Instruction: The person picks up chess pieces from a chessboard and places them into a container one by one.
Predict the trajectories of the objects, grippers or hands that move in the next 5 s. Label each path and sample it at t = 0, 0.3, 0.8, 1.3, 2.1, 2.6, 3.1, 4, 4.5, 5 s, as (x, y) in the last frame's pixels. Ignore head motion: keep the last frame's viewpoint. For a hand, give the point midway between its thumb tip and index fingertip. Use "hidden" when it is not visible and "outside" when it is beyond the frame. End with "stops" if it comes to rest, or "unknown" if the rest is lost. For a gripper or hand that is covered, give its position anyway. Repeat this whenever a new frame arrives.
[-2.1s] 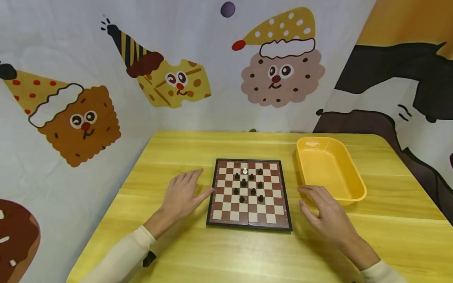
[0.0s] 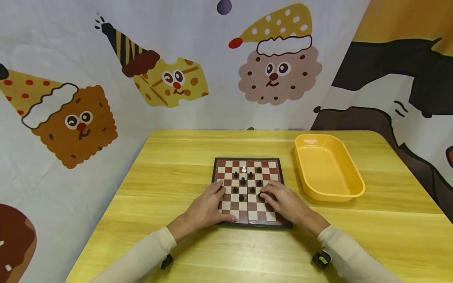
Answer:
black chess piece: (260, 196) (262, 196) (268, 193) (272, 183) (288, 172) (303, 165) (313, 164) (307, 177) stops
right hand: (262, 196) (264, 195) (269, 194) (275, 183) (291, 173) (307, 165) (317, 163) (322, 164) (314, 163) (301, 161)

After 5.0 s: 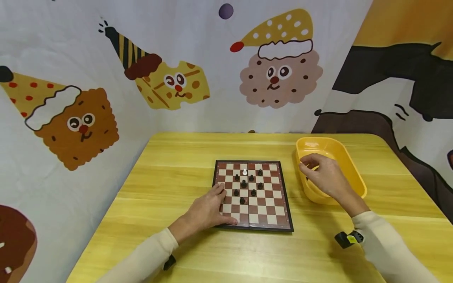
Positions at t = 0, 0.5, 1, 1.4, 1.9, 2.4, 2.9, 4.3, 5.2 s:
black chess piece: (260, 186) (260, 186) (260, 186) (260, 186) (260, 186) (259, 186) (259, 186) (263, 183) (272, 175)
right hand: (302, 164) (284, 167) (270, 174) (267, 178) (265, 183) (261, 186) (261, 187) (264, 182) (274, 176)

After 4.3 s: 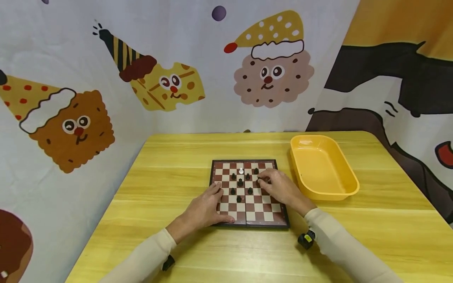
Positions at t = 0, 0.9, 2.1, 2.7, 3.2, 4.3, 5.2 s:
black chess piece: (258, 181) (268, 172) (289, 164) (305, 164) hidden hidden hidden
right hand: (260, 180) (269, 174) (291, 162) (308, 163) (308, 162) (269, 166) (257, 170)

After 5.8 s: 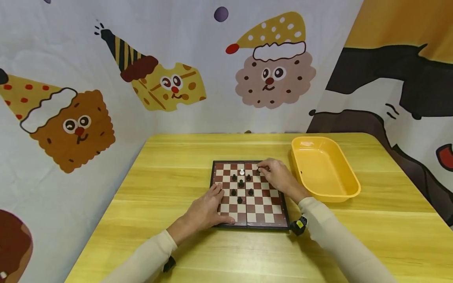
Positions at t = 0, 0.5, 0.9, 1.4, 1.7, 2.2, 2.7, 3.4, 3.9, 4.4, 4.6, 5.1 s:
black chess piece: (258, 171) (261, 169) (268, 166) (288, 157) (306, 153) (311, 164) (307, 166) (304, 175) stops
right hand: (260, 168) (262, 168) (271, 164) (291, 155) (309, 150) (312, 163) (309, 163) (307, 160) (303, 156) (290, 157) (288, 157) (263, 177)

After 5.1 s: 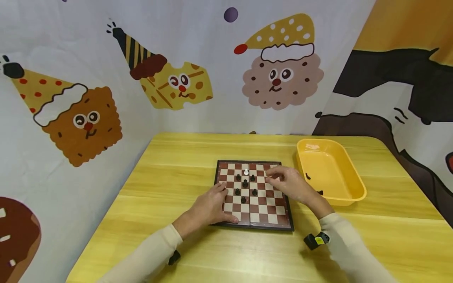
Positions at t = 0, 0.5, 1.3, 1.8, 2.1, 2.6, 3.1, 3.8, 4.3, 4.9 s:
black chess piece: (254, 193) (255, 192) (255, 192) (254, 193) (254, 193) (255, 192) (264, 180) (288, 170) (308, 166) (323, 162)
right hand: (267, 177) (255, 191) (255, 192) (254, 192) (254, 192) (256, 191) (265, 180) (289, 169) (308, 166) (324, 164)

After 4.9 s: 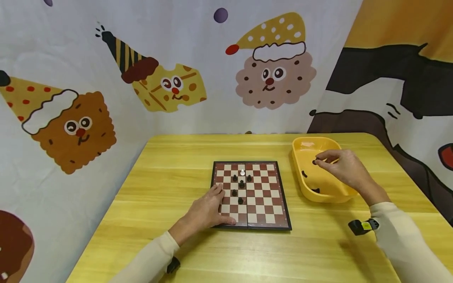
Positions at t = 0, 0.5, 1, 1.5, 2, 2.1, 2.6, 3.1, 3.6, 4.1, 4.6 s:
black chess piece: (314, 162) (313, 161) (315, 161) (320, 160) (320, 164) (323, 163) (306, 162) stops
right hand: (319, 162) (320, 161) (323, 162) (325, 159) (323, 161) (323, 161) (324, 157) (302, 164) (281, 169) (259, 167) (250, 168)

